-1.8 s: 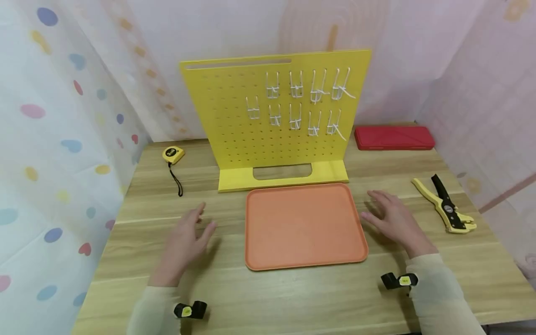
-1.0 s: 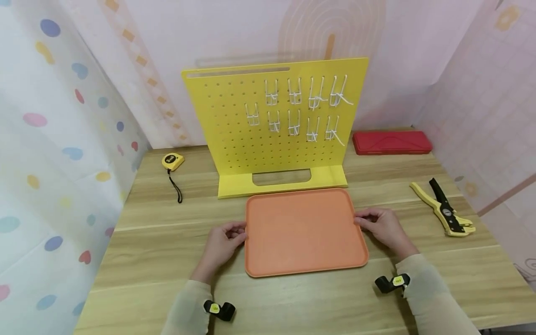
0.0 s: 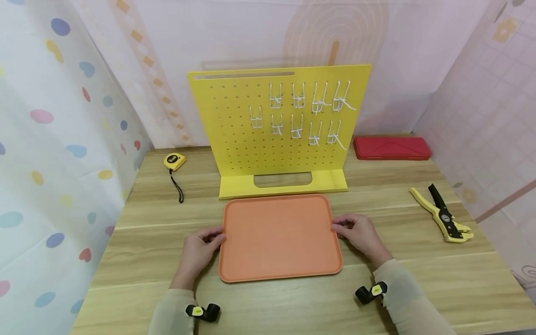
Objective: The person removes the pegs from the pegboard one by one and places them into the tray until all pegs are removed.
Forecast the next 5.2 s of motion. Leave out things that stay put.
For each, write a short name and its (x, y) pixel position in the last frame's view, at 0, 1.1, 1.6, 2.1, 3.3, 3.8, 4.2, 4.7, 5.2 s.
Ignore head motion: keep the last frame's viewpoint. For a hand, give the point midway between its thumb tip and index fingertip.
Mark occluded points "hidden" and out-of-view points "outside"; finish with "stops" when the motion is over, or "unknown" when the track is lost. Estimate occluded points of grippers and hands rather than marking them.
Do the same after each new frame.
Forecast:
white wire peg hook: (340, 100) (340, 100) (340, 100) (340, 100) (344, 118) (333, 168) (323, 193) (299, 215) (270, 220)
right hand: (318, 223) (341, 152) (328, 109) (329, 106) (339, 124) (328, 173) (320, 190) (289, 204) (251, 209)

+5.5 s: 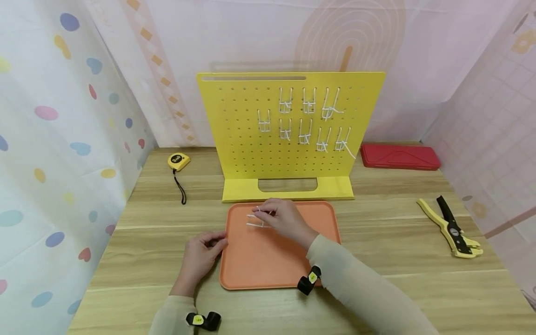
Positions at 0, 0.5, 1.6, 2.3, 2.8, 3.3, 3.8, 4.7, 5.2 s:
right hand: (243, 213) (239, 212) (240, 214) (282, 194) (331, 173) (339, 159) (335, 155) stops

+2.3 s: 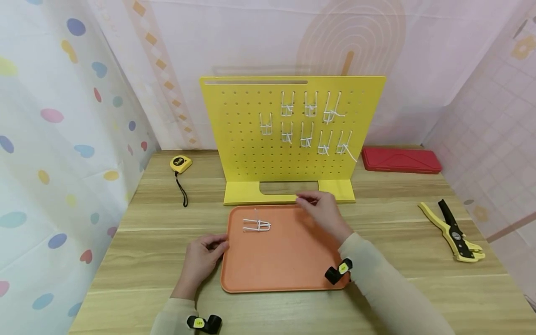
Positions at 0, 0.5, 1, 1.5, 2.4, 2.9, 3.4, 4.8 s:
white wire peg hook: (343, 145) (343, 145) (343, 145) (343, 146) (343, 145) (343, 145) (343, 145) (337, 211)
right hand: (284, 197) (333, 176) (340, 162) (337, 158) (335, 159) (335, 159) (336, 159) (329, 205)

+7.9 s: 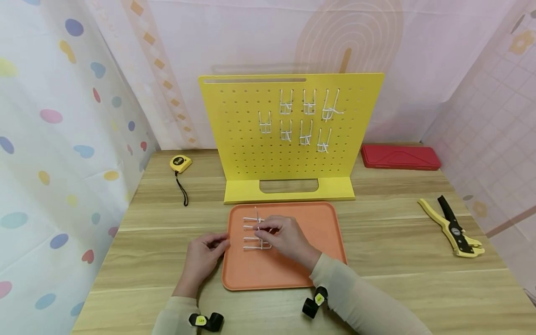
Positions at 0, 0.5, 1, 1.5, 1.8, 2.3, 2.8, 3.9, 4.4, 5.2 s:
white wire peg hook: (329, 110) (329, 110) (329, 110) (329, 110) (329, 110) (329, 110) (329, 110) (335, 120) (332, 183) (294, 244)
right hand: (242, 230) (243, 231) (243, 230) (276, 212) (309, 174) (330, 114) (320, 114) (330, 127) (332, 187) (284, 235)

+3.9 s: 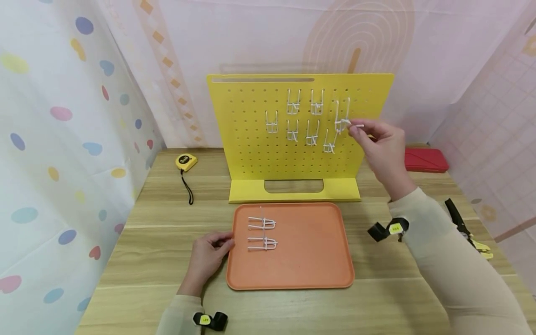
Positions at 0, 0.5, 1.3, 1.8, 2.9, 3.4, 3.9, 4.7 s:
white wire peg hook: (343, 121) (337, 184) (298, 244) (271, 257) (265, 263) stops
right hand: (337, 127) (337, 188) (288, 235) (258, 248) (245, 252) stops

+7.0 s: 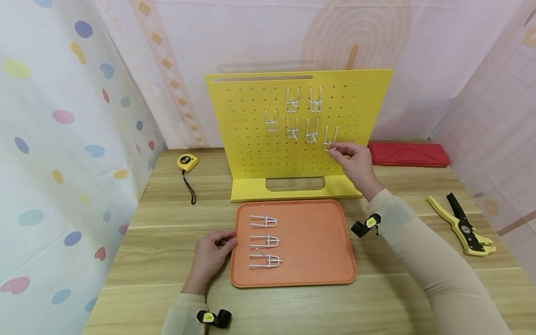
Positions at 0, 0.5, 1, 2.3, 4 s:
white wire peg hook: (330, 141) (333, 143) (327, 166) (297, 222) (296, 221)
right hand: (316, 148) (320, 152) (321, 169) (282, 212) (280, 212)

